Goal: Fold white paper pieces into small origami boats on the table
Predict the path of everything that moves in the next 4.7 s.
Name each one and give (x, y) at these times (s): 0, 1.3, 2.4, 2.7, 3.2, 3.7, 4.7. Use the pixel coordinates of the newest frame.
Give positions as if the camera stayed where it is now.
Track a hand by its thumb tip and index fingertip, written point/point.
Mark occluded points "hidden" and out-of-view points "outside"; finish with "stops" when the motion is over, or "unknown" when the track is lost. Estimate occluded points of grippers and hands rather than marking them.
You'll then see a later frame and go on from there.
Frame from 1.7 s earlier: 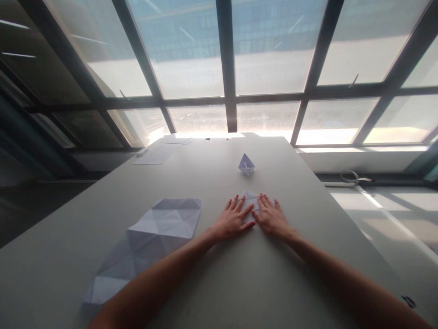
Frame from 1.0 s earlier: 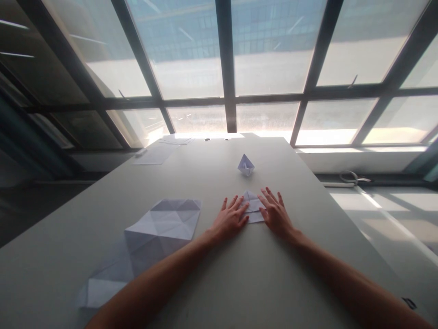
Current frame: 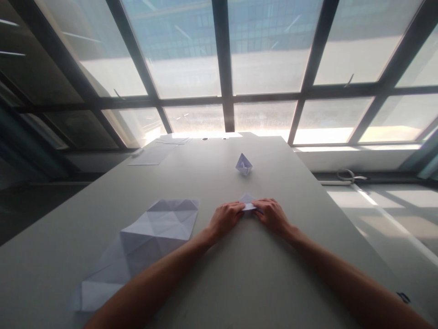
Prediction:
left hand: (243, 212)/(249, 209) (242, 216)/(237, 200) (242, 214)/(237, 205) (240, 213)/(239, 200) (237, 206)/(238, 197) (232, 195)/(235, 198) (231, 194)/(234, 197)
right hand: (254, 210)/(250, 205) (258, 213)/(263, 200) (254, 209)/(257, 197) (254, 209)/(258, 200) (253, 216)/(260, 202) (262, 199)/(260, 201) (266, 196)/(263, 198)

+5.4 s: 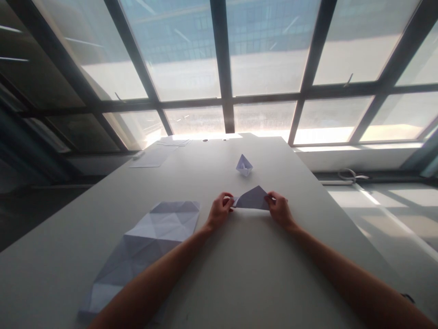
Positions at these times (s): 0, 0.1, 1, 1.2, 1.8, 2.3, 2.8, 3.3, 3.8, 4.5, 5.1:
white paper folded into a triangular origami shape: (253, 199) (253, 199) (253, 201) (253, 202) (254, 200) (255, 199) (252, 203) (245, 194) (246, 195) (245, 194) (243, 193)
left hand: (236, 198)/(234, 198) (236, 198)/(234, 199) (240, 204)/(236, 204) (240, 204)/(240, 207) (237, 203)/(240, 206) (237, 201)/(239, 203) (240, 205)/(242, 204) (231, 198)/(232, 195) (231, 198)/(231, 195) (231, 197)/(231, 194) (229, 195)/(228, 193)
right hand: (266, 197)/(263, 198) (266, 197)/(263, 198) (265, 197)/(263, 200) (265, 198)/(263, 200) (267, 196)/(265, 198) (267, 196)/(265, 198) (262, 198)/(261, 201) (273, 189)/(269, 188) (266, 195)/(266, 193) (267, 198)/(269, 197) (261, 203)/(260, 202)

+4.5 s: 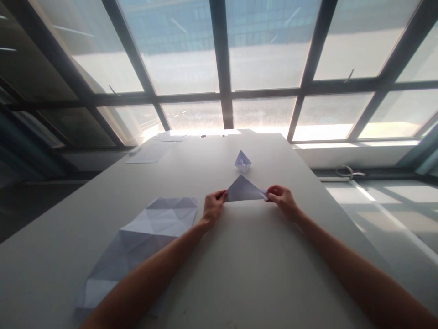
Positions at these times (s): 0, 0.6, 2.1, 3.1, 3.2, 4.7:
white paper folded into a triangular origami shape: (243, 190) (241, 189) (246, 191) (248, 208) (247, 211) (247, 214)
left hand: (229, 193)/(229, 190) (227, 191)/(227, 189) (233, 195)/(232, 189) (244, 215)/(251, 207) (246, 217)/(252, 202) (247, 223)/(254, 205)
right hand: (265, 194)/(267, 193) (260, 199)/(258, 199) (266, 190)/(265, 191) (262, 199)/(259, 202) (258, 202)/(254, 200) (241, 228)/(249, 197)

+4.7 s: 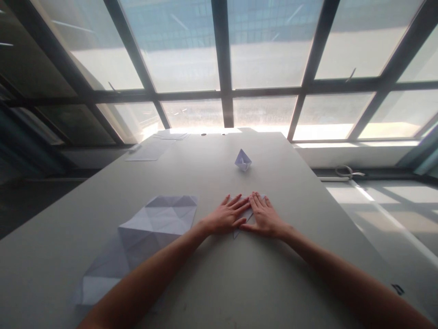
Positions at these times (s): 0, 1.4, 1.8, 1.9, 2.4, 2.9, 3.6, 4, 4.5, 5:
white paper folded into a triangular origami shape: (246, 213) (245, 206) stops
left hand: (247, 222)/(254, 204) (241, 208)/(249, 200) unknown
right hand: (241, 226)/(249, 196) (254, 205)/(252, 193) unknown

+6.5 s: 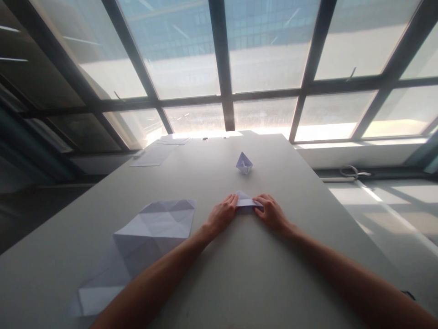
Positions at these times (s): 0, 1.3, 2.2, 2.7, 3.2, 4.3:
white paper folded into a triangular origami shape: (246, 203) (247, 210) (248, 214) (251, 214) (252, 213) (248, 214)
left hand: (236, 206)/(241, 197) (238, 213)/(248, 199) (250, 222)/(251, 199) (251, 225)/(255, 206) (251, 221)/(256, 207) (244, 213)/(245, 198)
right hand: (256, 208)/(251, 202) (258, 216)/(243, 202) (250, 218)/(245, 198) (255, 208)/(254, 196) (265, 201)/(261, 189) (249, 218)/(241, 200)

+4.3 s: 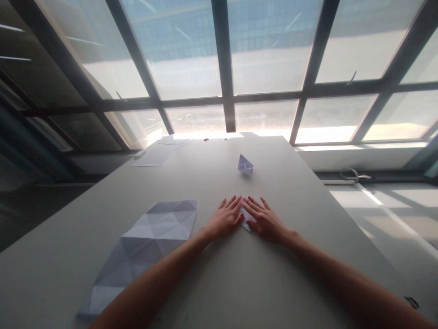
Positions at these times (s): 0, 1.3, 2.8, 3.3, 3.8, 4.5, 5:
left hand: (244, 215)/(246, 200) (248, 227)/(249, 202) (241, 211)/(246, 211) (238, 205)/(241, 198) (239, 210)/(246, 202) (249, 220)/(249, 201) (249, 221)/(250, 202)
right hand: (249, 220)/(241, 202) (249, 219)/(246, 202) (262, 211)/(254, 207) (258, 203)/(255, 203) (258, 206)/(256, 207) (245, 220)/(247, 202) (263, 204)/(262, 192)

